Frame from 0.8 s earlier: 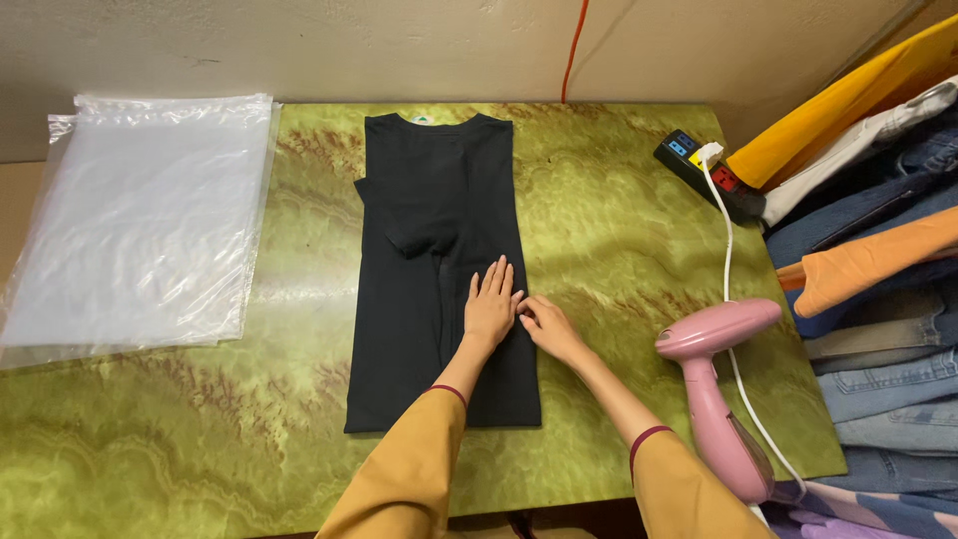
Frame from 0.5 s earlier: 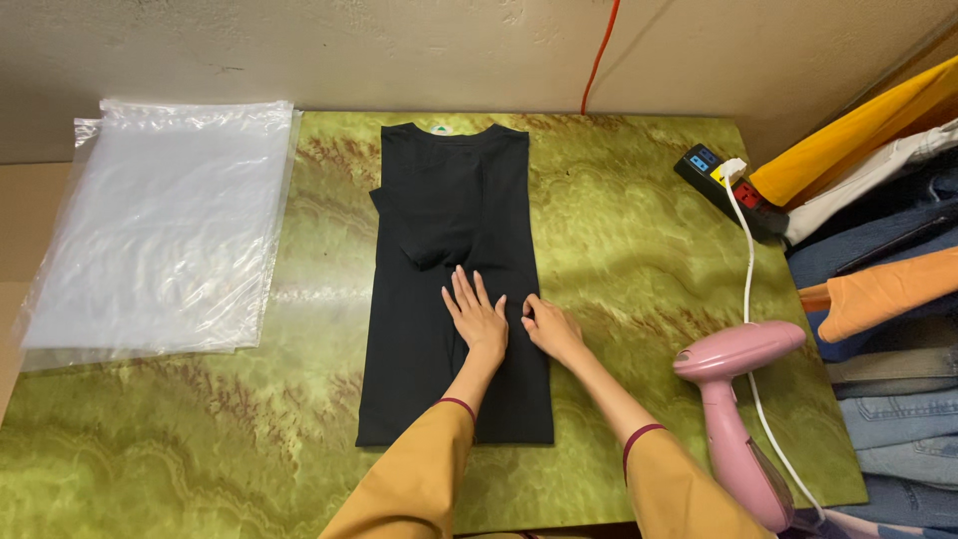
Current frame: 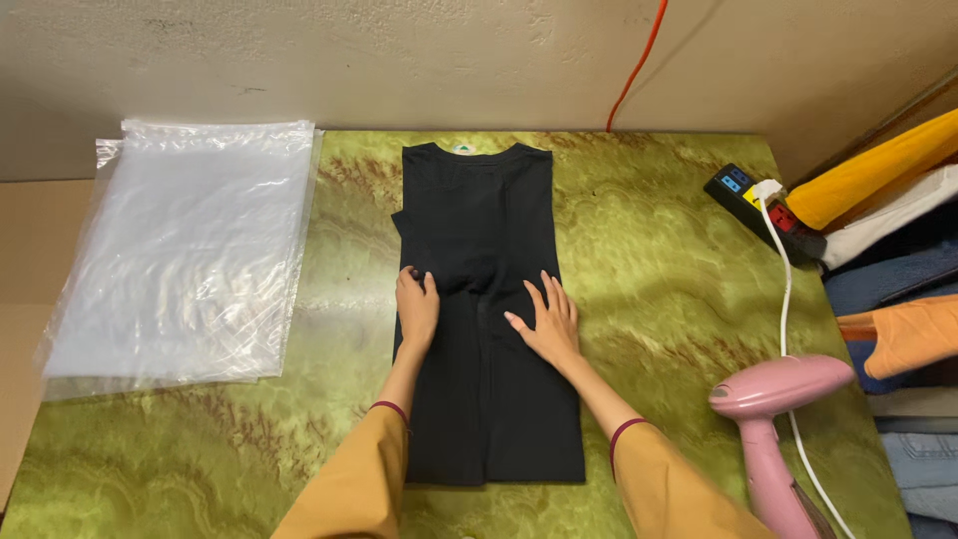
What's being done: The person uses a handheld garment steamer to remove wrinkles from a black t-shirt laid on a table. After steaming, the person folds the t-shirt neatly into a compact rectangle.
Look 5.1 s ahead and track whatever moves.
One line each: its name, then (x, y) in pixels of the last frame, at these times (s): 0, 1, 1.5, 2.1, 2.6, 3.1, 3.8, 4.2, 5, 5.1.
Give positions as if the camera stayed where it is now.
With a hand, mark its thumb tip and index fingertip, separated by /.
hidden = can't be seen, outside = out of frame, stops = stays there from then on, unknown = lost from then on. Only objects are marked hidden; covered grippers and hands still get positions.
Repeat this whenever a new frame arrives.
black t-shirt: (482, 307) (481, 300) (479, 305) (480, 308) (480, 308) (477, 322) (477, 392) (480, 410) (487, 416) (482, 395)
left hand: (426, 275)/(412, 269) (478, 243)/(478, 235) (524, 289)/(510, 281) (513, 296)/(497, 260) (415, 342)/(416, 315) (398, 445)/(409, 417) outside outside (395, 508)/(401, 478) (395, 470)/(399, 449)
right hand: (508, 317)/(527, 284) (511, 279)/(518, 266) (515, 233)/(524, 211) (501, 271)/(515, 240) (551, 353)/(552, 324) (559, 440)/(550, 414) outside outside (599, 454)/(587, 437) (600, 423)/(586, 413)

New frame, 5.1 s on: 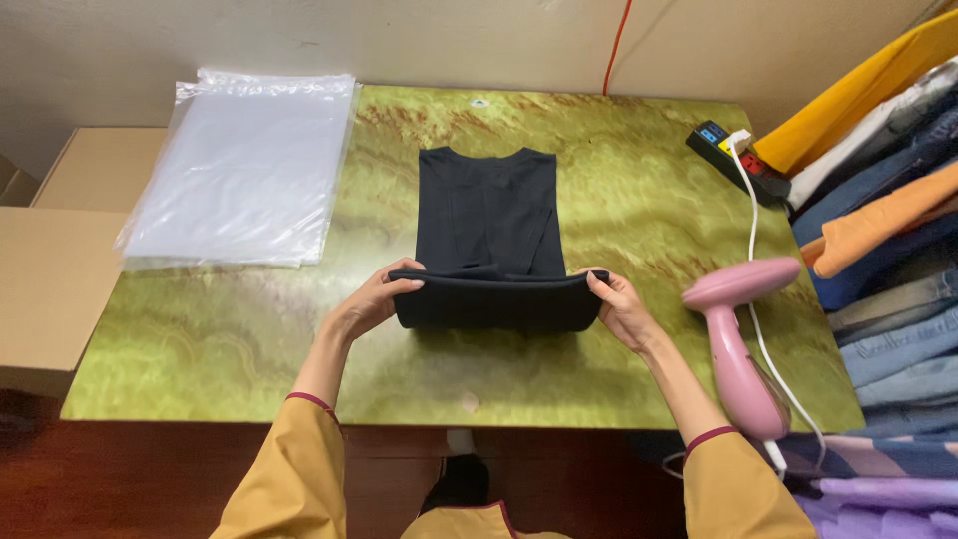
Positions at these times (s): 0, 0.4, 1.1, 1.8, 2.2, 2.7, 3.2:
black t-shirt: (493, 252) (492, 220) (493, 194) (493, 201) (492, 194) (491, 222) (487, 201)
left hand: (422, 287)/(426, 275) (430, 188)/(434, 188) (440, 126)/(445, 125) (450, 130)/(447, 134) (439, 136)/(432, 139) (426, 198)/(426, 202) (489, 212)/(489, 190)
right hand: (587, 275)/(576, 271) (578, 193)/(569, 198) (558, 122)/(550, 127) (547, 134)/(542, 144) (552, 153)/(570, 154) (555, 201)/(560, 200) (499, 221)/(495, 203)

